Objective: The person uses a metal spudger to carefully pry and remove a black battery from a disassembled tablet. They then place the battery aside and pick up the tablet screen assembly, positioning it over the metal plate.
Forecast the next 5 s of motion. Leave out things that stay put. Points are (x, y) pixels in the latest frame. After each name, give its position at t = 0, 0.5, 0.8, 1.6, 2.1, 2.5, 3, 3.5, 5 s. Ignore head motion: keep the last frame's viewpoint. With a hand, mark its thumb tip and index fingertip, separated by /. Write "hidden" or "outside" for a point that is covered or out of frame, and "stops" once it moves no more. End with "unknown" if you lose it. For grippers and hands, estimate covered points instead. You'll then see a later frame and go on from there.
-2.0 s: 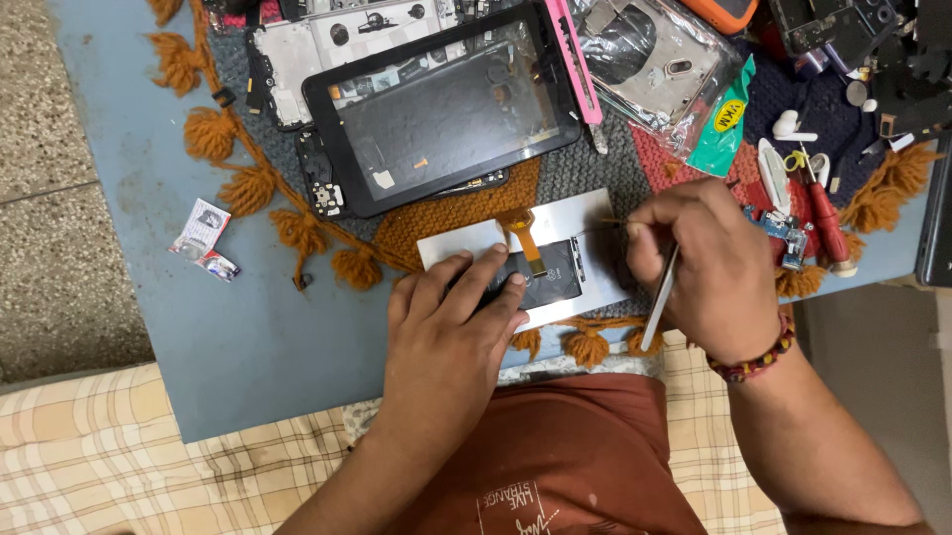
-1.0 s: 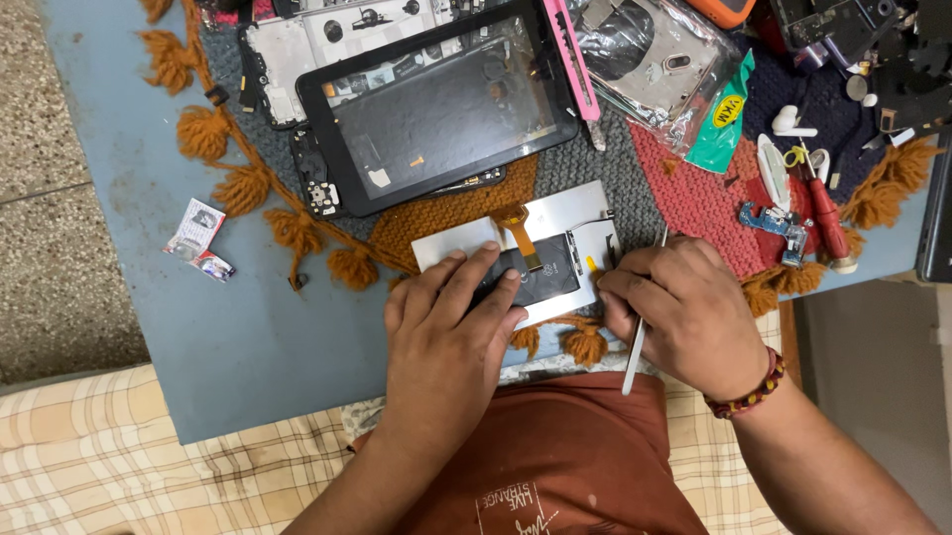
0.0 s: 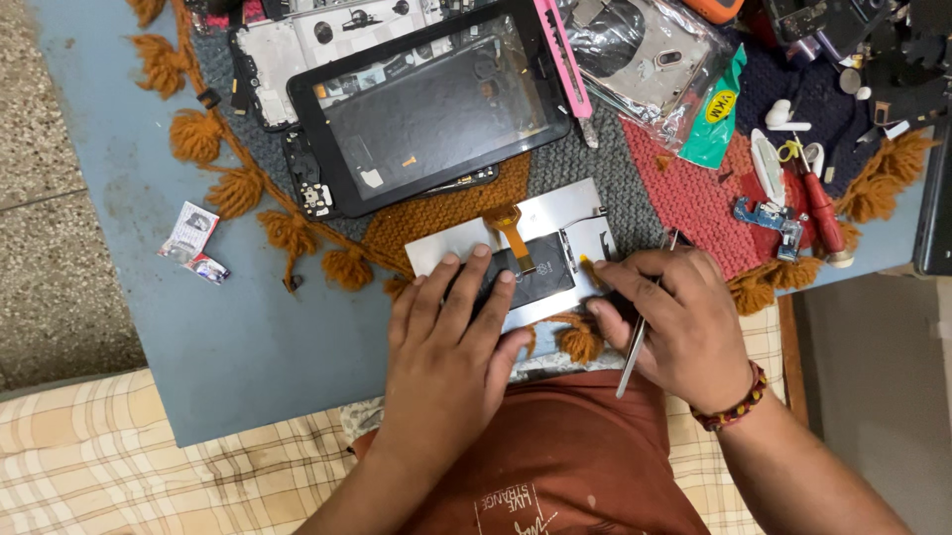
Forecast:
metal tweezers: (641, 324) (626, 324) (623, 321) (609, 313) (686, 359) (639, 323) (630, 323) (635, 323) (704, 332)
flat black battery: (512, 275) (512, 276) (513, 276) (514, 276) (512, 274) (513, 276) (510, 275) (511, 276) (525, 256)
left hand: (525, 340)/(506, 281) (533, 354)/(508, 279) (533, 354)/(507, 279) (531, 355)/(506, 282) (531, 351)/(506, 280) (529, 351)/(505, 282) (531, 353)/(504, 282) (527, 354)/(506, 286) (496, 279)/(501, 248)
right hand: (592, 308)/(601, 267) (572, 322)/(580, 269) (569, 320)/(579, 268) (554, 330)/(569, 255) (624, 300)/(641, 274) (584, 280)/(600, 255) (581, 294)/(579, 271) (583, 292)/(584, 260) (664, 291)/(679, 259)

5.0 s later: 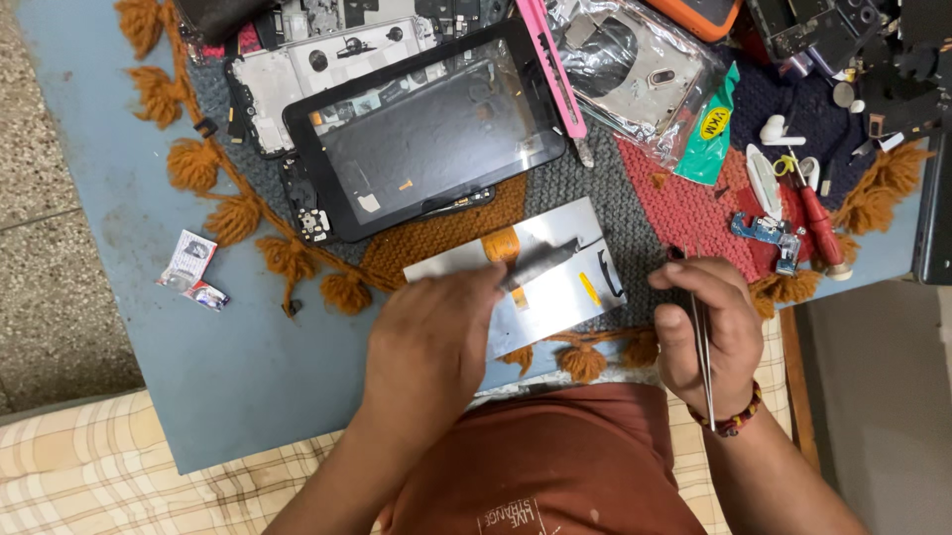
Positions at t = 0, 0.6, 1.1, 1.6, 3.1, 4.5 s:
metal tweezers: (701, 345) (693, 359) (663, 353) (659, 346) (666, 361) (645, 314)
left hand: (491, 295)/(496, 264) (499, 337)/(510, 310) (560, 329)/(552, 299) (580, 338)/(567, 281) (488, 346)/(479, 309) (576, 345)/(570, 297)
right hand: (660, 304)/(675, 271) (651, 296)/(646, 279) (613, 324)/(643, 327) (609, 308)/(637, 321) (615, 320)/(639, 333) (598, 292)/(618, 292)

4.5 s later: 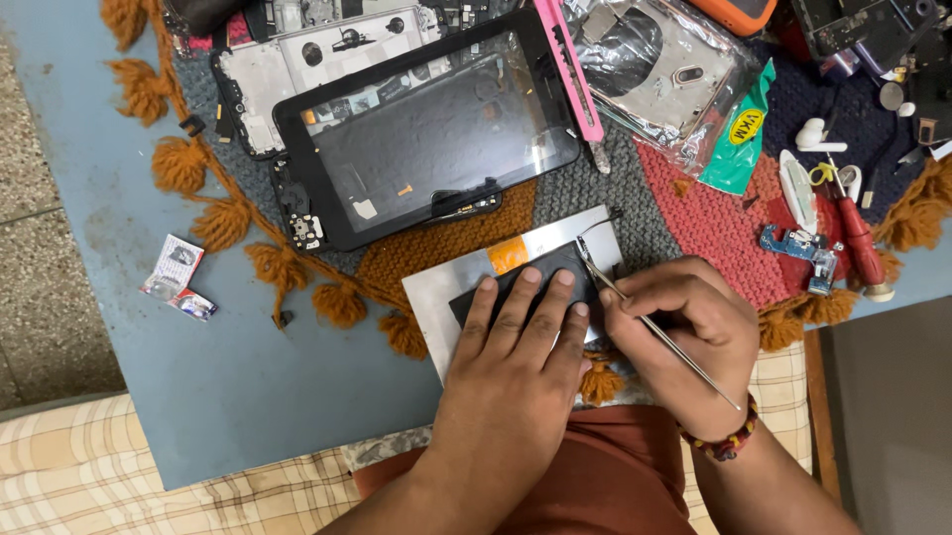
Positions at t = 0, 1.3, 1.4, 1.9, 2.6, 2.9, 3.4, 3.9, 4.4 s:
metal tweezers: (659, 333) (645, 324) (641, 323) (644, 326) (648, 324) (646, 323) (647, 323) (640, 319) (649, 323)
left hand: (584, 365)/(577, 312) (568, 365)/(574, 310) stops
right hand: (608, 307)/(630, 308) (599, 292)/(620, 298) stops

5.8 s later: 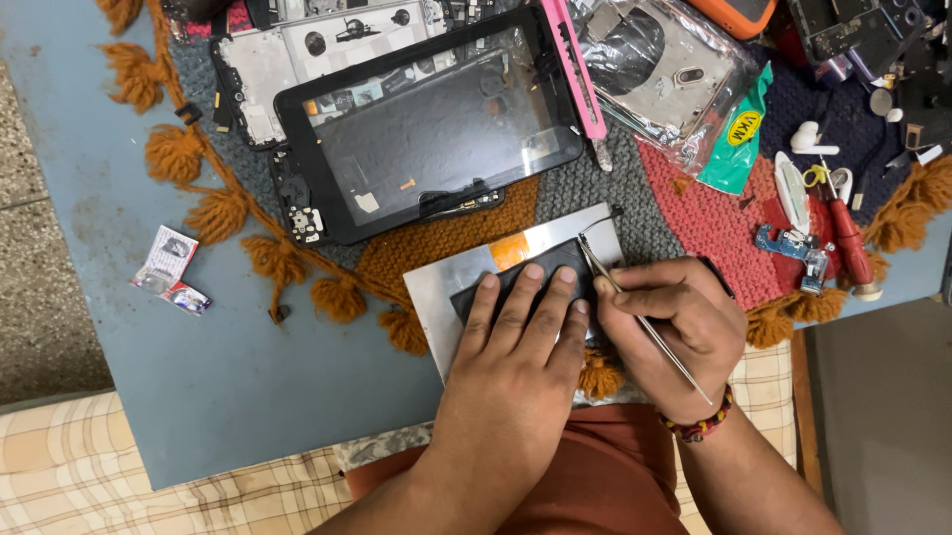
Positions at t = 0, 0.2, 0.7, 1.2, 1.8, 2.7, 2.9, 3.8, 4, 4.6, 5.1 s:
metal tweezers: (644, 321) (644, 320) (647, 318) (647, 318) (646, 310) (699, 363) (679, 366) (682, 371) (675, 377) (736, 369) (709, 281)
right hand: (599, 287)/(622, 297) (599, 287)/(622, 296) (603, 286)/(623, 295) (601, 286)/(624, 295) (601, 281)/(624, 287) (640, 323)/(671, 336) (627, 327)/(654, 345) (625, 324)/(658, 346) (623, 328)/(652, 350) (698, 319)/(708, 336) (699, 264)/(730, 209)

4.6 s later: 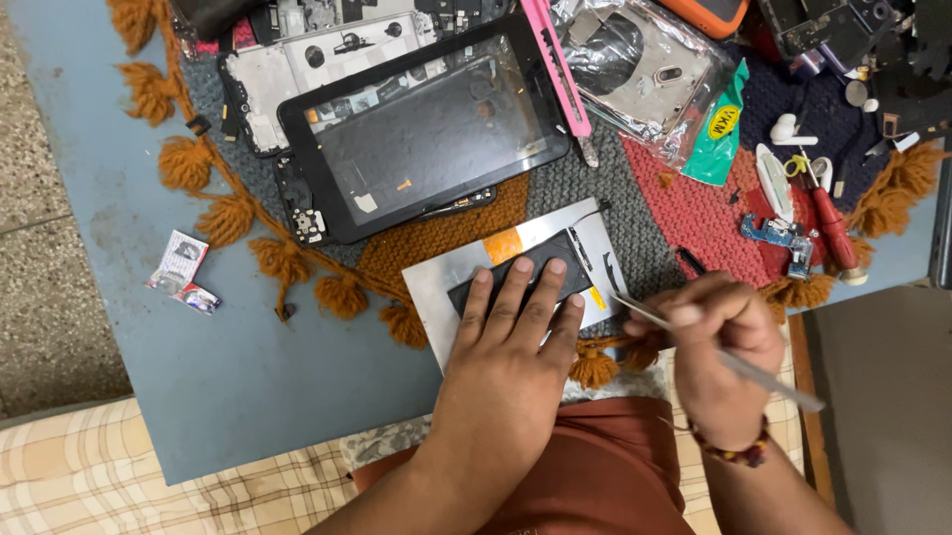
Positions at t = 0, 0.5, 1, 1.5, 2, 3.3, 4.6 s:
metal tweezers: (718, 354) (694, 272) (677, 245) (685, 252) (734, 314) (643, 328) (621, 316)
left hand: (554, 352)/(568, 304) (564, 351)/(569, 304) (566, 353)/(570, 304) (564, 353)/(571, 304) (570, 342)/(573, 301) (566, 337)/(572, 297) (571, 335)/(568, 298)
right hand: (681, 307)/(691, 323) (683, 255)/(711, 202) (705, 248)/(725, 217) (680, 280)/(696, 243) (675, 303)/(708, 297) (612, 307)/(595, 262) (603, 303)/(583, 251)

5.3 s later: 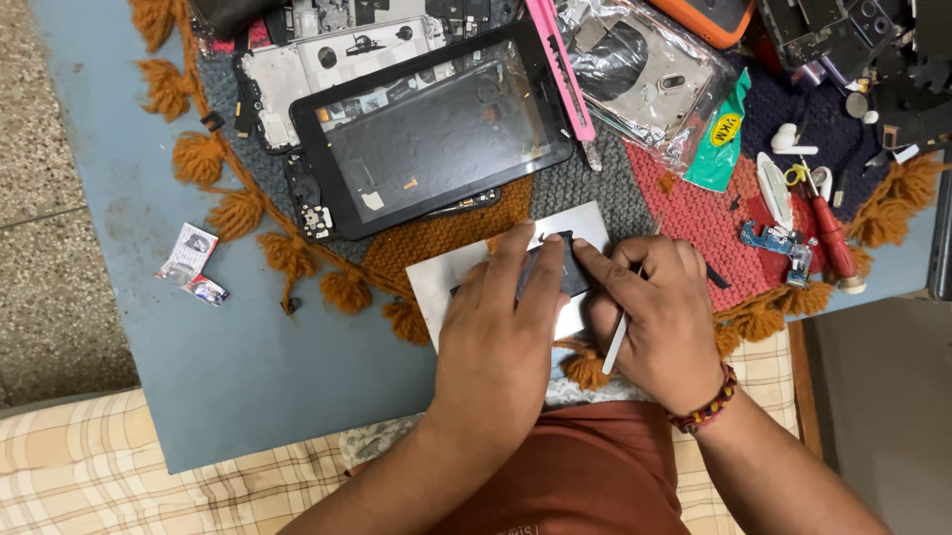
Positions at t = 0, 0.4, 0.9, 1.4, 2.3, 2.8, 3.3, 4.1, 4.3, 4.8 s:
metal tweezers: (623, 317) (621, 316) (630, 306) (620, 283) (627, 298) (627, 300) (617, 303) (614, 306) stops
left hand: (548, 301)/(549, 241) (550, 298)/(557, 228) (560, 300)/(555, 221) (558, 296)/(560, 229) (564, 302)/(549, 246) (560, 301)/(545, 248) (559, 302)/(549, 245) (561, 303)/(540, 258) (563, 304)/(539, 250) (558, 305)/(536, 249)
right hand: (600, 301)/(582, 252) (598, 298)/(581, 249) (596, 280)/(581, 244) (583, 258)/(574, 224) (588, 269)/(576, 237) (589, 268)/(582, 232) (582, 275)/(568, 229) stops

